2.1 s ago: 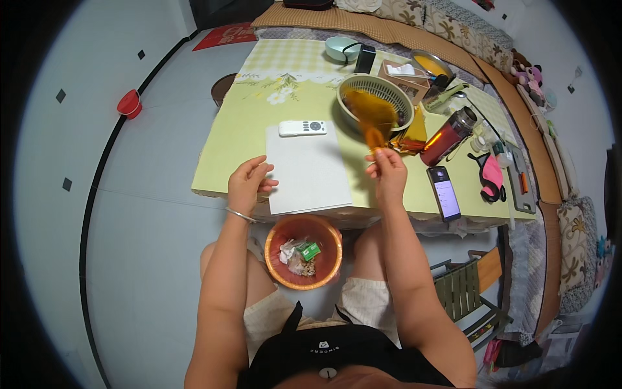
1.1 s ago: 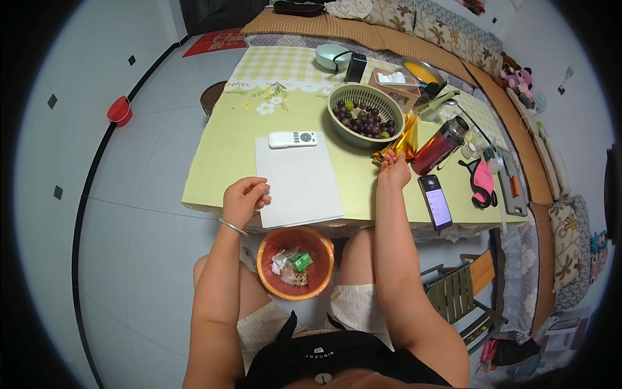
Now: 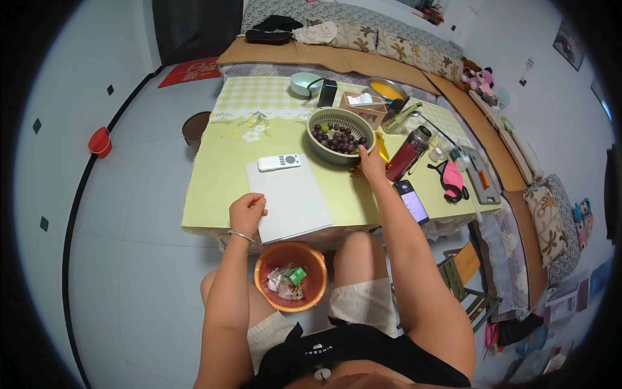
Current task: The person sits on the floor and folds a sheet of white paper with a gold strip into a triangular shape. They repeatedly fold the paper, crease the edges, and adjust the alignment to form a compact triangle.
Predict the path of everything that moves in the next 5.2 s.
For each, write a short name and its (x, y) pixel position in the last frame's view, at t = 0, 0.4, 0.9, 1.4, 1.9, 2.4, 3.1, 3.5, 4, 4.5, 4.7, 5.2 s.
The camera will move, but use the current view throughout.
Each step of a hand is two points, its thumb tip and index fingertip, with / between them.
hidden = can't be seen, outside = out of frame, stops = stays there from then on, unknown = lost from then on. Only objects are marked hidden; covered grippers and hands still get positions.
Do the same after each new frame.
white-backed gold foil sheet: (290, 199) (290, 199) (286, 202) (283, 200) (279, 204) (280, 201) (281, 190) stops
left hand: (263, 200)/(263, 197) (269, 202)/(266, 197) (278, 216)/(273, 208) (262, 205)/(265, 207) (262, 204)/(267, 208) (260, 213)/(260, 208) (254, 202)/(247, 209) (254, 202)/(247, 209) (252, 202)/(245, 200) (283, 212)/(284, 192) (296, 225)/(289, 194) (279, 223)/(262, 196)
right hand: (359, 147)/(372, 147) (355, 162)/(357, 154) (314, 219)/(304, 201) (307, 209)/(308, 205) (299, 219)/(297, 213) (299, 214)/(293, 202) (310, 188)/(317, 192) (308, 188)/(316, 190) (307, 187)/(316, 190) (308, 187)/(316, 186) (306, 185)/(307, 172) (297, 212)/(306, 183)

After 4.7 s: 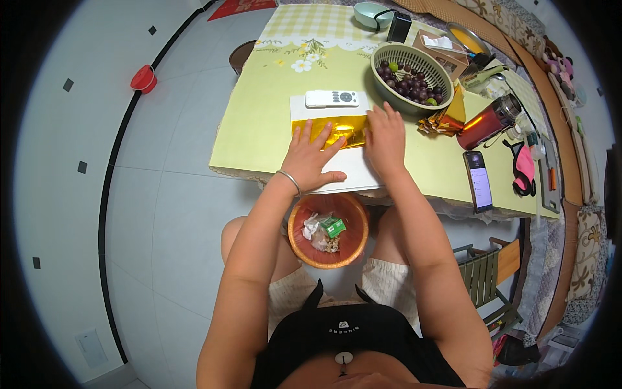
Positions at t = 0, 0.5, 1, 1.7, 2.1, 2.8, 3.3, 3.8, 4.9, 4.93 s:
white-backed gold foil sheet: (335, 131) (331, 133) (329, 134) (331, 132) (332, 134) (330, 141) (334, 147) (335, 149) (328, 149) (328, 148)
left hand: (344, 176)/(343, 138) (325, 171)/(310, 135) (295, 133)/(292, 120) (295, 129)/(294, 121) (294, 133)/(295, 133) (294, 138)/(291, 145) (298, 150)/(288, 153) (297, 155)/(288, 156) (290, 158)/(292, 142) (287, 157)/(286, 140)
right hand: (365, 131)/(367, 115) (348, 162)/(365, 128) (365, 128)/(364, 117) (368, 126)/(372, 112) (368, 121)/(365, 123) (368, 130)/(370, 137) (369, 139)/(376, 147) (370, 145)/(378, 152) (331, 180)/(336, 145) (330, 181)/(335, 145)

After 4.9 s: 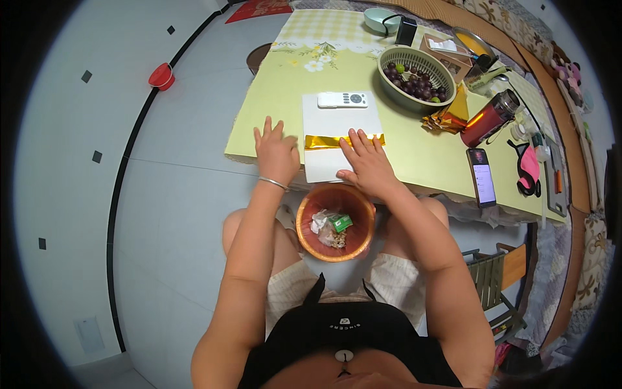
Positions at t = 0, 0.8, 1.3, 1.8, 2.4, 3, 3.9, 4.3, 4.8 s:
white-backed gold foil sheet: (337, 142) (341, 138) (346, 138) (349, 142) (356, 145) (350, 146) (361, 147) (356, 145) (350, 148)
left hand: (299, 149)/(299, 133) (345, 162)/(315, 133) (339, 164)/(315, 135) (333, 159)/(318, 131) (349, 158)/(342, 147) (345, 153)/(342, 147) (340, 152)/(338, 147) (333, 147)/(331, 146) (368, 181)/(356, 175)
right hand: (339, 173)/(344, 139) (350, 160)/(364, 128) (361, 157)/(378, 129) (370, 159)/(379, 134) (379, 151)/(376, 144) (364, 152)/(361, 143) (375, 111)/(375, 98) (380, 117)/(384, 116) (392, 157)/(391, 156)

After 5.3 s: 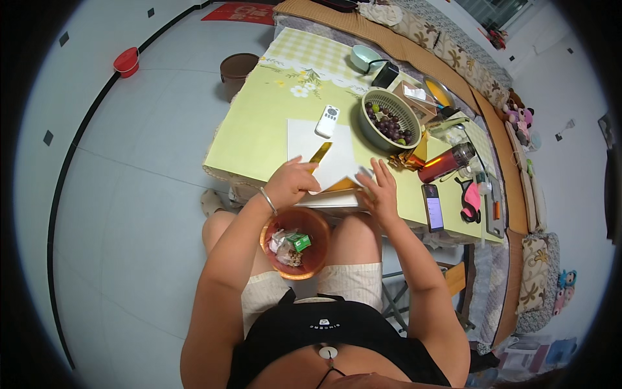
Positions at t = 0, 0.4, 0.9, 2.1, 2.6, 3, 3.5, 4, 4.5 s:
white-backed gold foil sheet: (332, 172) (324, 173) (326, 174) (326, 167) (326, 166) (326, 165) (322, 164) (318, 169) (316, 166)
left hand: (304, 187)/(314, 188) (313, 209)/(313, 201) (308, 187)/(304, 185) (335, 201)/(326, 167) (336, 203)/(331, 169) (327, 199)/(330, 167) (319, 196)/(305, 158) (310, 197)/(314, 189) (327, 190)/(320, 189)
right hand: (365, 191)/(362, 174) (348, 201)/(347, 193) (347, 195)/(345, 191) (343, 158)/(349, 161) (344, 159)/(350, 161) (318, 181)/(323, 156) (328, 191)/(341, 161) (333, 209)/(341, 182) (341, 179)/(343, 178)

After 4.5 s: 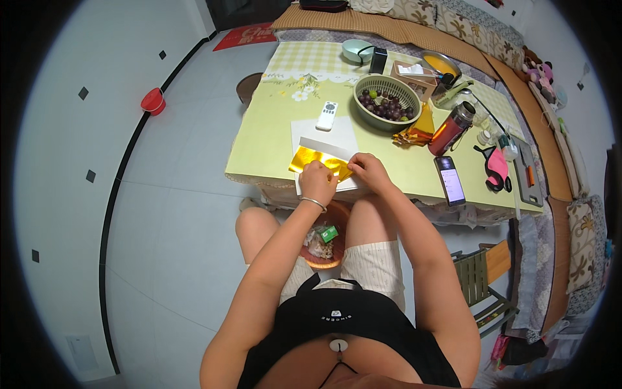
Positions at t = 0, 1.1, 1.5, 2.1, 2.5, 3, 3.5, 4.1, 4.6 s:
left hand: (337, 178)/(330, 179) (330, 173)/(326, 175) (328, 185)/(328, 179) (332, 173)/(325, 176) (328, 172)/(322, 173) (330, 171)/(324, 174) (300, 183)/(303, 173) (300, 182)/(304, 178) (308, 165)/(307, 159)
right hand: (349, 166)/(352, 165) (349, 159)/(348, 163) (360, 182)/(352, 170) (353, 166)/(356, 165) (350, 164)/(356, 164) (334, 190)/(337, 164) (335, 208)/(325, 179) (340, 179)/(334, 172) (322, 177)/(329, 177)

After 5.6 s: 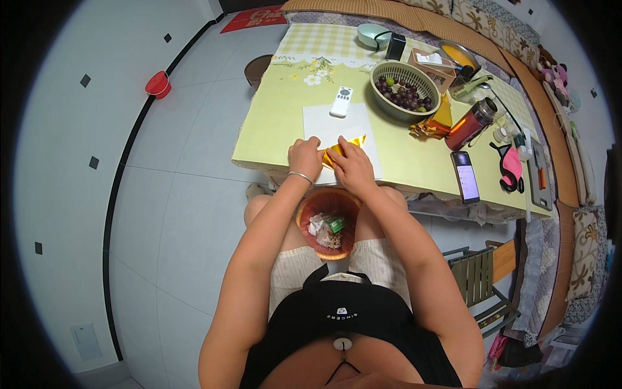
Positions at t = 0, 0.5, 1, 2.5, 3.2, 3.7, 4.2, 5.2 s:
white-backed gold foil sheet: (330, 155) (330, 155) (337, 156) (338, 158) (340, 157) (337, 168) (343, 169) (339, 163)
left hand: (321, 153)/(318, 144) (318, 168)/(317, 162) (320, 151)/(315, 137) (341, 196)/(335, 159) (339, 186)/(328, 153) (321, 179)/(326, 159) (322, 177)/(325, 164) (305, 175)/(304, 172)
right hand: (336, 164)/(329, 149) (335, 165)/(330, 151) (353, 147)/(344, 124) (351, 160)/(346, 139) (344, 168)/(345, 138) (344, 182)/(344, 148) (362, 181)/(363, 153) (371, 171)/(368, 166)

